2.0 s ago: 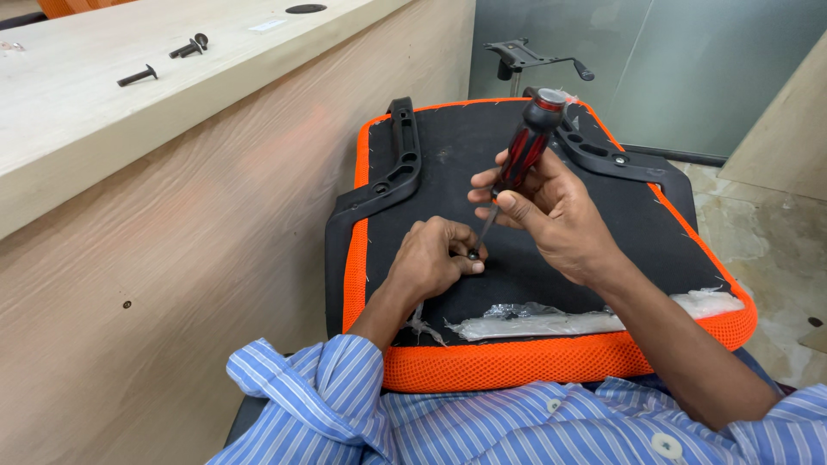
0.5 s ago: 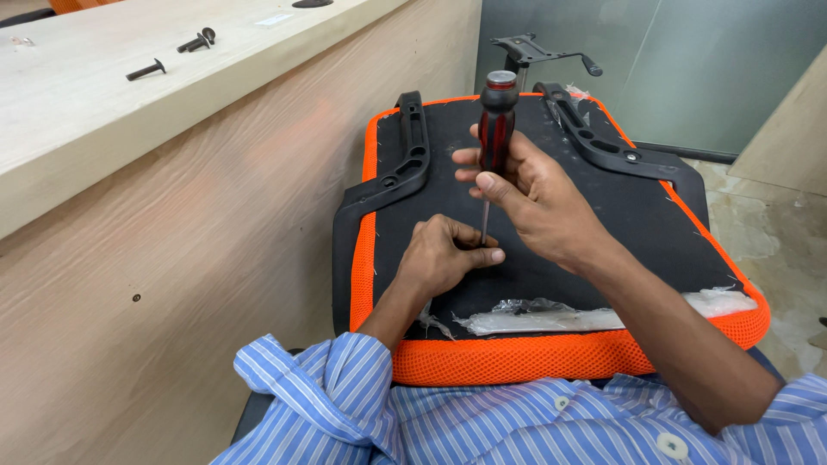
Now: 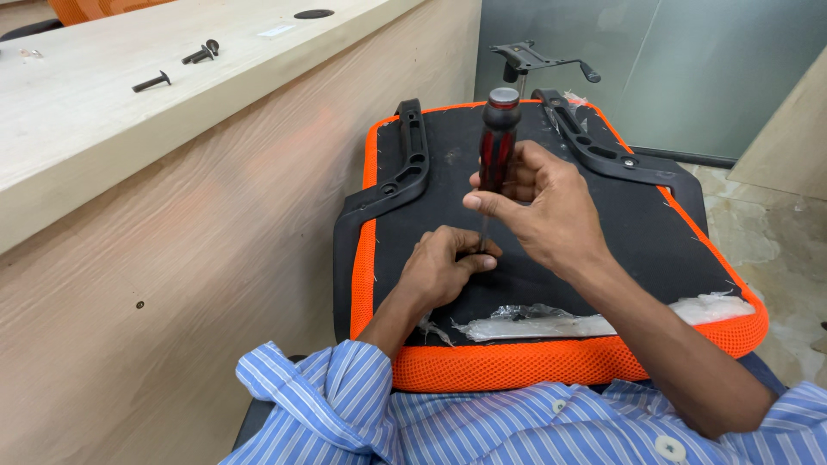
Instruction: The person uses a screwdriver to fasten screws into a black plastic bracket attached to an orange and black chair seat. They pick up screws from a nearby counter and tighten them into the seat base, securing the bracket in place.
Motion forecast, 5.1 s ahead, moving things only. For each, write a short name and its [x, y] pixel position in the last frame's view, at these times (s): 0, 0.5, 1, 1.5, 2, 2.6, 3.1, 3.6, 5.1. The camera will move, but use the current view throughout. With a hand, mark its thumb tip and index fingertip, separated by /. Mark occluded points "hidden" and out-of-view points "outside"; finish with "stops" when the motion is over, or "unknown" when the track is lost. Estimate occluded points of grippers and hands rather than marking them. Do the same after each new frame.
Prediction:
red and black screwdriver: [494, 165] [517, 161] [486, 162] [508, 160] [501, 156] [511, 159] [498, 165] [502, 160] [504, 162]
right hand: [469, 201]/[484, 166] [487, 179]/[496, 130] [461, 208]/[481, 172] [468, 185]/[482, 135] [486, 191]/[482, 150] [494, 175]/[497, 125] [460, 208]/[492, 172] [489, 185]/[489, 146] [489, 184]/[481, 151]

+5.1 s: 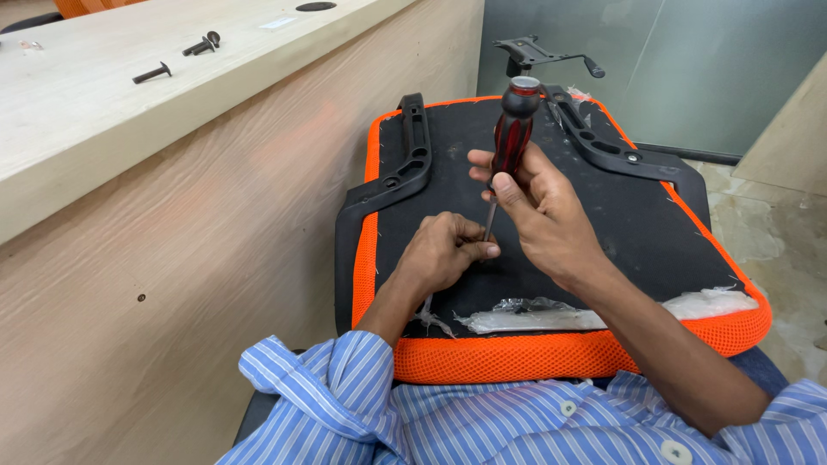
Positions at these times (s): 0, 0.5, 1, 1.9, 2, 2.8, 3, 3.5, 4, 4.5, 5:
red and black screwdriver: [508, 155] [508, 159] [490, 163] [504, 159] [506, 160] [504, 159] [510, 164] stops
right hand: [493, 177]/[485, 144] [470, 197]/[498, 164] [474, 193]/[486, 159] [477, 193]/[497, 157] [475, 194]/[495, 160] [477, 196]/[490, 159] [491, 182]/[493, 132] [511, 179]/[503, 130] [477, 200]/[497, 161] [495, 184]/[495, 136] [489, 193]/[499, 161]

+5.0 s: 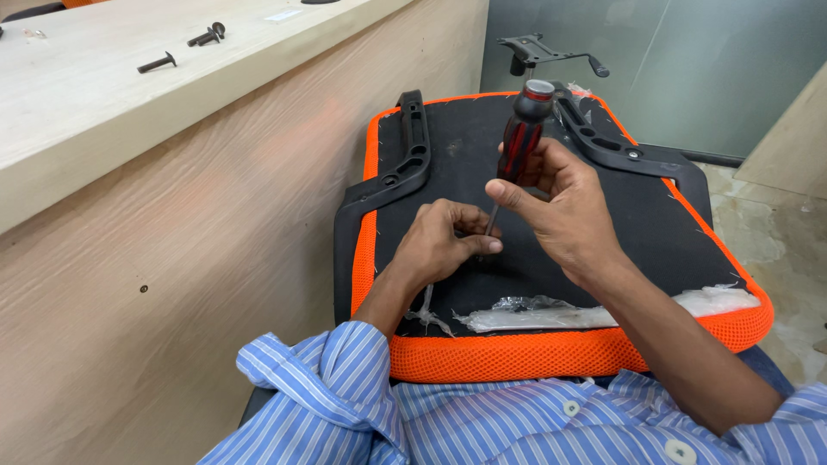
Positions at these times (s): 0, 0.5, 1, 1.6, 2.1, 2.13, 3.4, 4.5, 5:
red and black screwdriver: [517, 155] [518, 151] [525, 155] [494, 162] [519, 155] [519, 155] [519, 155] [495, 158] [523, 159]
right hand: [493, 188]/[502, 156] [491, 181]/[499, 135] [500, 178]/[510, 129] [482, 199]/[487, 159] [497, 186]/[500, 147] [497, 187]/[504, 149] [495, 187]/[499, 139] [500, 187]/[486, 153] [506, 188]/[505, 129]

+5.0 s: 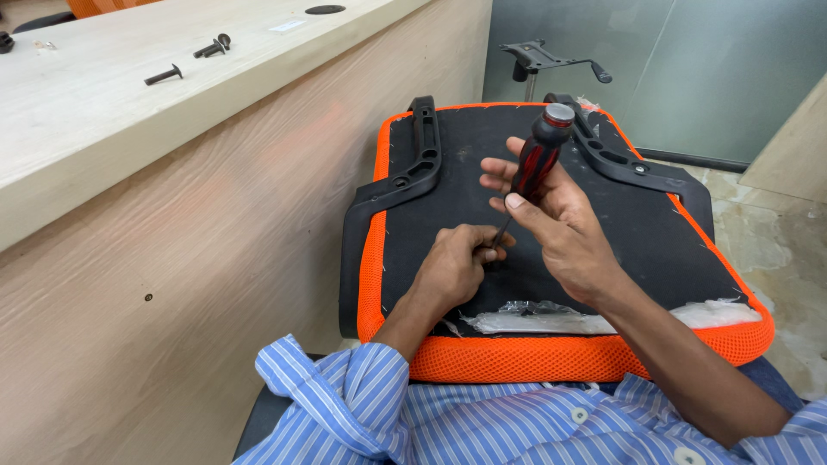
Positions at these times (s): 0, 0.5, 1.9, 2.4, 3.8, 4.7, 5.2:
red and black screwdriver: [530, 172] [518, 170] [513, 156] [511, 163] [526, 157] [521, 164] [538, 165]
left hand: [489, 252]/[508, 245] [502, 259]/[507, 241] [495, 247]/[506, 232] [506, 254]/[506, 239] [503, 256]/[508, 241] [503, 269]/[505, 250] [491, 251]/[509, 246]
right hand: [512, 200]/[512, 143] [493, 204]/[509, 172] [510, 187]/[520, 133] [488, 203]/[502, 172] [494, 193]/[506, 150] [491, 194]/[508, 155] [504, 188]/[522, 128]

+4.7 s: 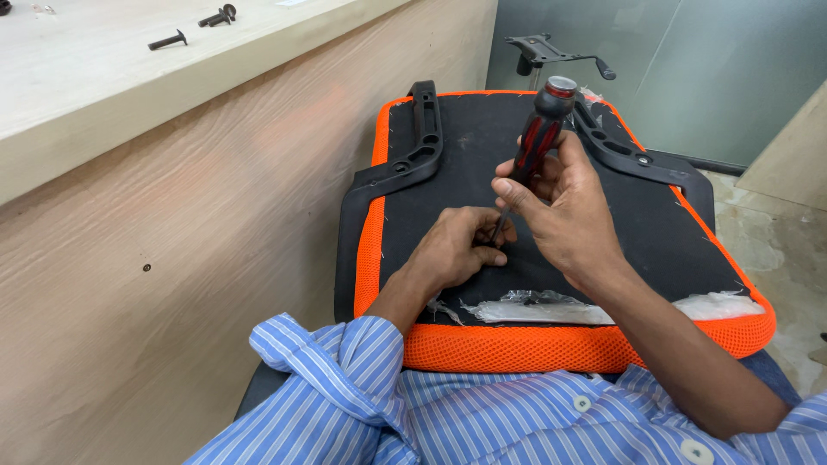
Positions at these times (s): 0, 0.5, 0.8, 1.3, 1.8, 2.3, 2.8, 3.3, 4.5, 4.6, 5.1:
red and black screwdriver: [531, 152] [548, 155] [545, 152] [545, 145] [524, 156] [504, 161] [514, 154] [510, 146] [518, 142] [515, 143] [502, 142]
left hand: [506, 260]/[508, 241] [494, 242]/[513, 237] [499, 247]/[507, 235] [499, 247]/[494, 245] [498, 254]/[498, 248] [490, 247]/[491, 244] [481, 244]/[495, 238] [494, 238]/[498, 241] [499, 239]/[494, 230] [499, 240]/[496, 232] [498, 238]/[501, 240]
right hand: [499, 183]/[518, 143] [512, 177]/[534, 115] [509, 173]/[518, 144] [523, 166]/[517, 141] [481, 189]/[509, 164] [486, 191]/[483, 152] [463, 199]/[501, 157] [492, 178]/[495, 114] [503, 165]/[521, 107] [495, 168]/[522, 111] [496, 167]/[515, 90]

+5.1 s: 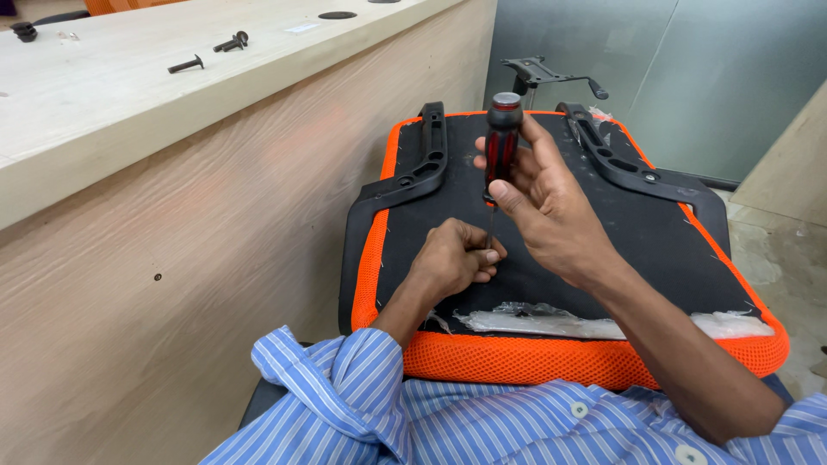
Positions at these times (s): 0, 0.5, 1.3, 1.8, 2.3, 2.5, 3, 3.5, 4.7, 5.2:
red and black screwdriver: [499, 164] [508, 168] [528, 168] [527, 167] [533, 178] [526, 174] stops
right hand: [493, 188]/[509, 115] [483, 197]/[507, 150] [490, 199]/[523, 149] [507, 197]/[516, 129] [492, 205]/[515, 136] [503, 211]/[507, 143] [482, 210]/[504, 165] [513, 199]/[535, 120] [509, 181]/[537, 112] [512, 171]/[527, 108]

